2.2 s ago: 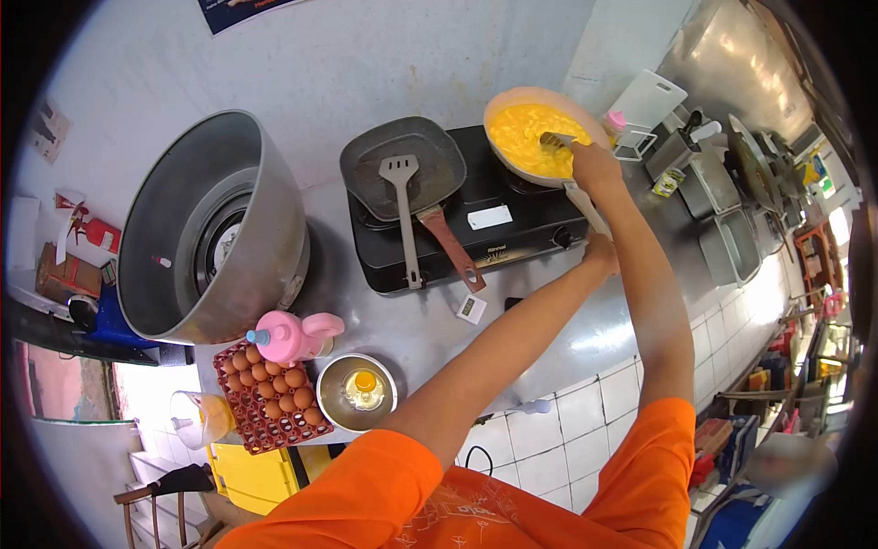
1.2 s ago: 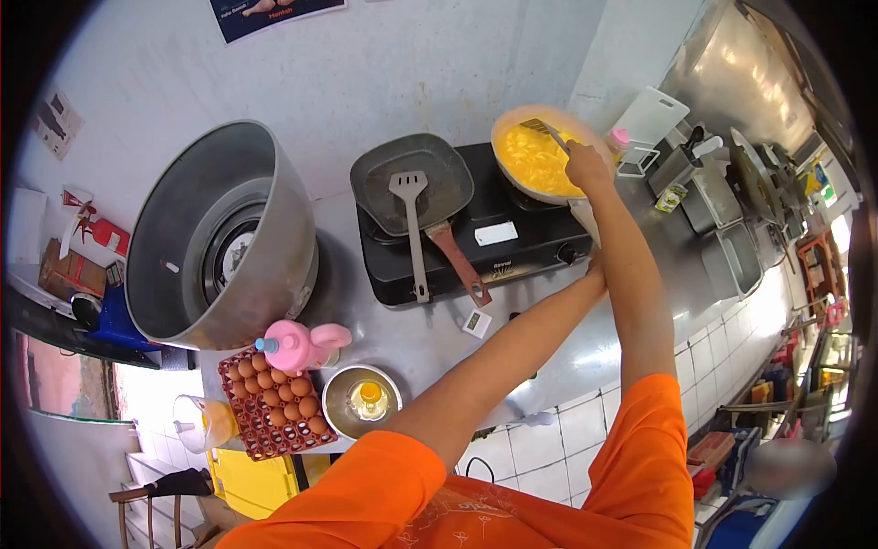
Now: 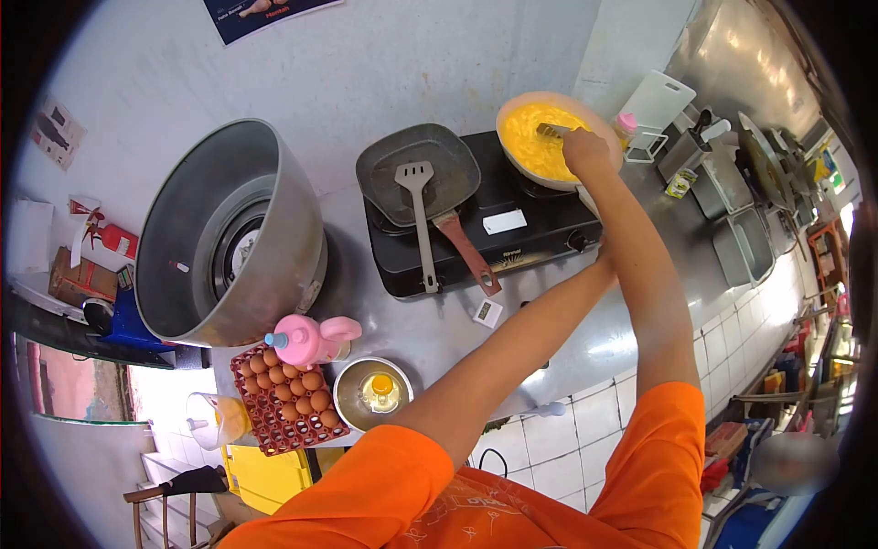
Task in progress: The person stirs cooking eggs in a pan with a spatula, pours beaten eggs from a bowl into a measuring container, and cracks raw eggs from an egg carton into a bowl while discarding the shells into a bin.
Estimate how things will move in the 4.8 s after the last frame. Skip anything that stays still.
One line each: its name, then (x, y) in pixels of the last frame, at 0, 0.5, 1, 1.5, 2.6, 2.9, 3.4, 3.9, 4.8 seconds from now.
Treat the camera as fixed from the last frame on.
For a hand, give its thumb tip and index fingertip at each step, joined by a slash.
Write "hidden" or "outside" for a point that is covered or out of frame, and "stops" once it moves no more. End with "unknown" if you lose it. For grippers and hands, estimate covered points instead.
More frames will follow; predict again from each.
dark slotted spatula: (561, 132) (615, 156) (595, 146) (565, 128) (561, 140) (578, 129) (542, 153) (550, 118) (617, 162)
left hand: (643, 239)/(633, 240) (632, 243)/(625, 252) (634, 245)/(618, 244) (633, 225)/(639, 230) (640, 229)/(631, 236) (638, 249)/(623, 247) (635, 244)/(620, 246) (634, 233)/(626, 241) (633, 246)/(614, 245)
right hand: (570, 146)/(569, 147) (644, 167)/(638, 160) (617, 167)/(614, 160) (580, 146)/(580, 141) (578, 152)/(578, 149) (598, 143)/(600, 132) (566, 166)/(569, 164) (562, 130)/(564, 134) (640, 179)/(633, 173)

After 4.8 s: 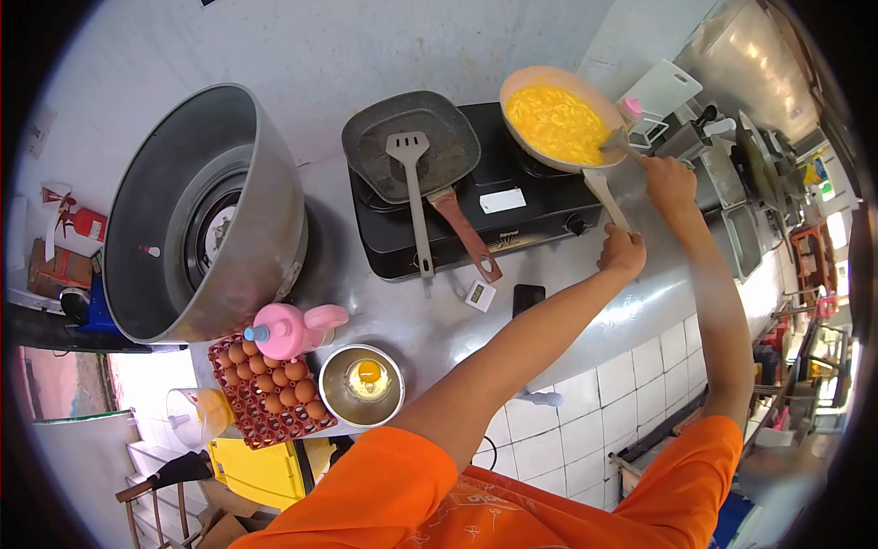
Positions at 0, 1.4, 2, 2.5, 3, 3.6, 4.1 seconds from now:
dark slotted spatula: (628, 150) (578, 118) (593, 147) (575, 110) (603, 154) (565, 107) (566, 111)
left hand: (638, 237)/(617, 234) (635, 235)/(610, 231) (633, 234)/(619, 237) (630, 217)/(625, 223) (635, 234)/(614, 233) (641, 217)/(649, 224) (629, 213)/(616, 221)
right hand: (651, 171)/(643, 163) (599, 138)/(600, 138) (626, 165)/(628, 162) (589, 125)/(591, 127) (631, 153)/(636, 150) (585, 128)/(586, 127) (583, 130)/(584, 131)

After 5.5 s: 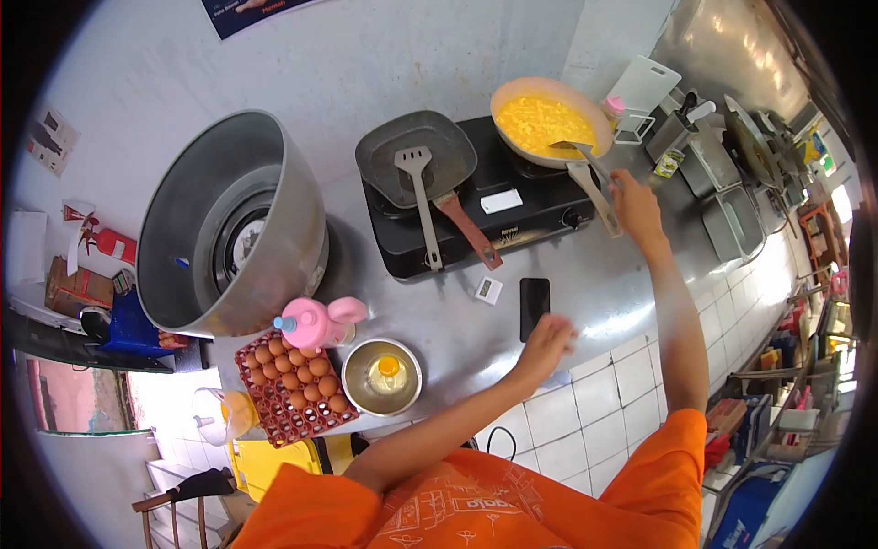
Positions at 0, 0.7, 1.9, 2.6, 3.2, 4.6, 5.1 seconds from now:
dark slotted spatula: (591, 159) (594, 187) stops
brown egg: (338, 402) (332, 408) (320, 393) (362, 382) (355, 380) hidden hidden
brown egg: (299, 399) (299, 399) (322, 404) (361, 392) (360, 383) (356, 379) (338, 406)
left hand: (570, 320)/(569, 325) (346, 427)/(341, 413) (297, 394)/(315, 399) (344, 378)/(361, 386) (358, 395)/(360, 374) (353, 393)/(351, 371) (341, 405)/(339, 386)
right hand: (611, 189)/(615, 177) (470, 317)/(467, 291) (322, 413)/(317, 393) (351, 395)/(362, 371) (365, 386)/(370, 379) (383, 384)/(363, 365) (348, 407)/(344, 386)

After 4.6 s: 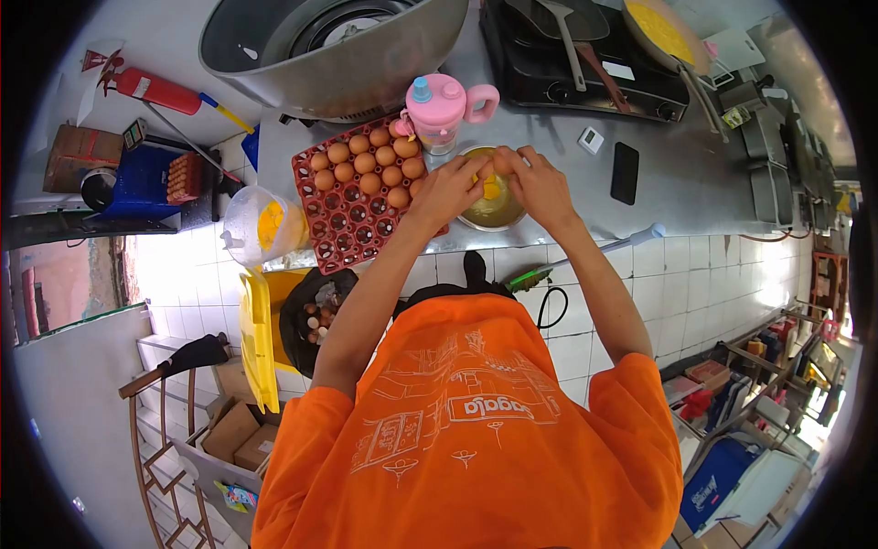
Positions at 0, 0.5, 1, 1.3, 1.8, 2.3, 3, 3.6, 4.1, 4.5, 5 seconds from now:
brown egg: hidden hidden (304, 365) (311, 351) (369, 234) (484, 183) (469, 175) (478, 180) hidden hidden hidden
brown egg: (495, 165) (465, 194) (295, 323) hidden hidden hidden hidden hidden hidden hidden hidden
brown egg: (398, 198) (398, 198) (398, 198) (398, 197) (420, 196) (507, 180) (494, 171) (497, 173) (489, 175) (489, 165) (492, 172)
left hand: (480, 183)/(487, 158) (467, 195)/(463, 174) (288, 359)/(294, 352) (296, 346)/(302, 339) (356, 220)/(373, 217) (481, 168)/(496, 171) (492, 184)/(484, 162) (496, 187)/(488, 161) (486, 188)/(483, 163) (483, 178)/(485, 152) (479, 181)/(479, 170)
right hand: (515, 180)/(503, 152) (470, 201)/(462, 180) (312, 321)/(314, 291) (355, 232)/(347, 215) (413, 209)/(408, 191) (500, 194)/(513, 163) (501, 174)/(497, 169) (503, 188)/(501, 165) (506, 194)/(499, 163) (519, 181)/(505, 157) (512, 195)/(506, 166)

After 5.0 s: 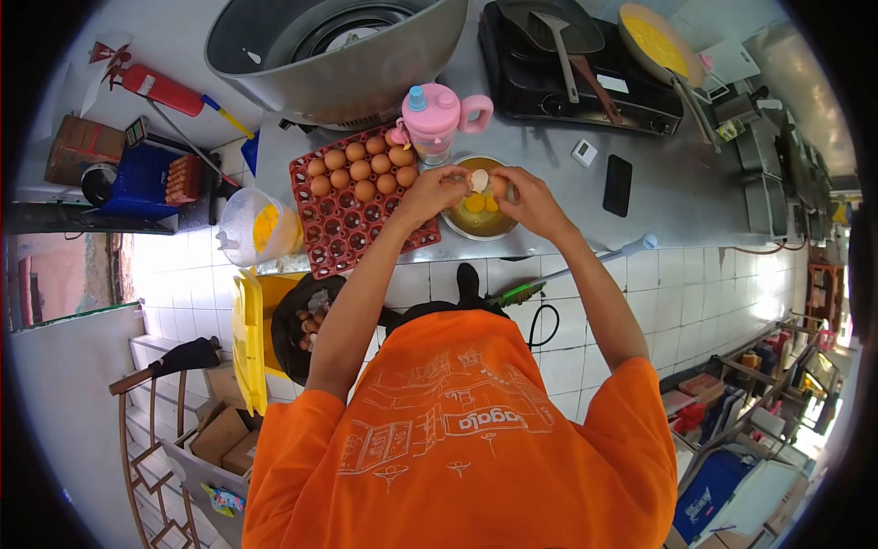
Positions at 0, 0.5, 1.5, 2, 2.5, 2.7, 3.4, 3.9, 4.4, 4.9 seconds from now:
brown egg: hidden hidden hidden hidden (337, 372) (327, 382) (368, 225) (471, 186) (476, 193) (487, 177)
brown egg: (484, 181) (481, 184) (492, 179) (475, 187) (270, 335) hidden hidden hidden hidden hidden
brown egg: (411, 198) (411, 198) (411, 198) (411, 198) (411, 198) (411, 198) (419, 196) (504, 183) (502, 195) (509, 183)
left hand: (471, 190)/(471, 178) (472, 191)/(472, 171) (486, 183)/(488, 164) (433, 185)/(437, 180) (325, 367)/(331, 362) (316, 378)/(321, 372) (357, 211)/(371, 210) (467, 168)/(481, 175) (482, 174)/(479, 180) (487, 193)/(482, 164)
right hand: (503, 204)/(497, 174) (496, 202)/(495, 172) (499, 197)/(504, 167) (470, 200)/(472, 173) (294, 329)/(285, 301) (324, 267)/(320, 252) (411, 210)/(417, 178) (489, 194)/(508, 162) (488, 201)/(486, 172) (492, 191)/(495, 166)

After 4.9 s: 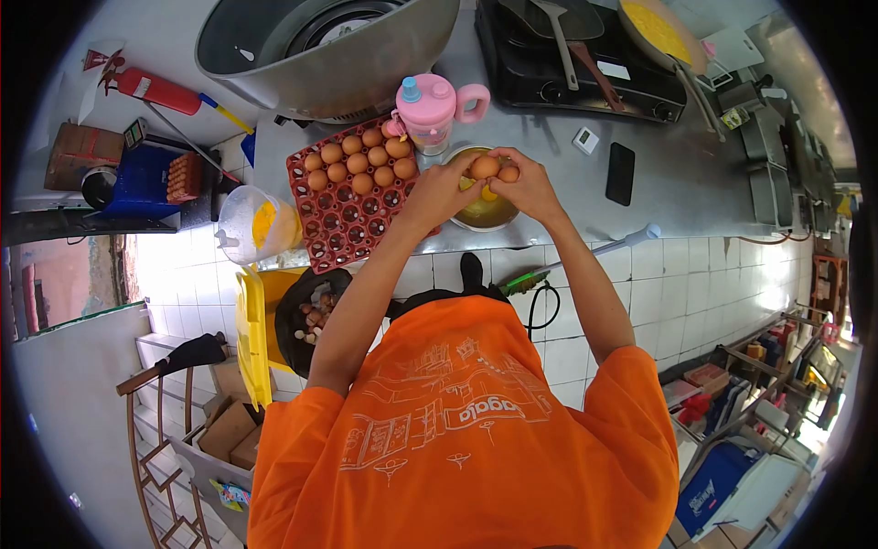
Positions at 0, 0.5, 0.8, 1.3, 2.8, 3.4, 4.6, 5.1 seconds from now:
brown egg: (484, 167) (480, 170) (478, 170) (482, 169) (284, 323) hidden hidden hidden
brown egg: (508, 173) (502, 175) (499, 176) (504, 179) (394, 219) (467, 190) (505, 175) (507, 183)
brown egg: (362, 183) (362, 183) (362, 183) (362, 183) (362, 183) (362, 183) (475, 175) (479, 180)
left hand: (485, 185)/(479, 155) (479, 187)/(473, 159) (478, 188)/(469, 163) (472, 191)/(474, 162) (280, 330)/(288, 317) (362, 192)/(352, 169) (470, 160)/(483, 179) (482, 166)/(479, 177)
right hand: (490, 182)/(493, 156) (484, 185)/(487, 158) (482, 185)/(486, 159) (497, 183)/(492, 154) (368, 216)/(367, 210) (461, 176)/(454, 171) (491, 183)/(508, 153) (489, 191)/(485, 165)

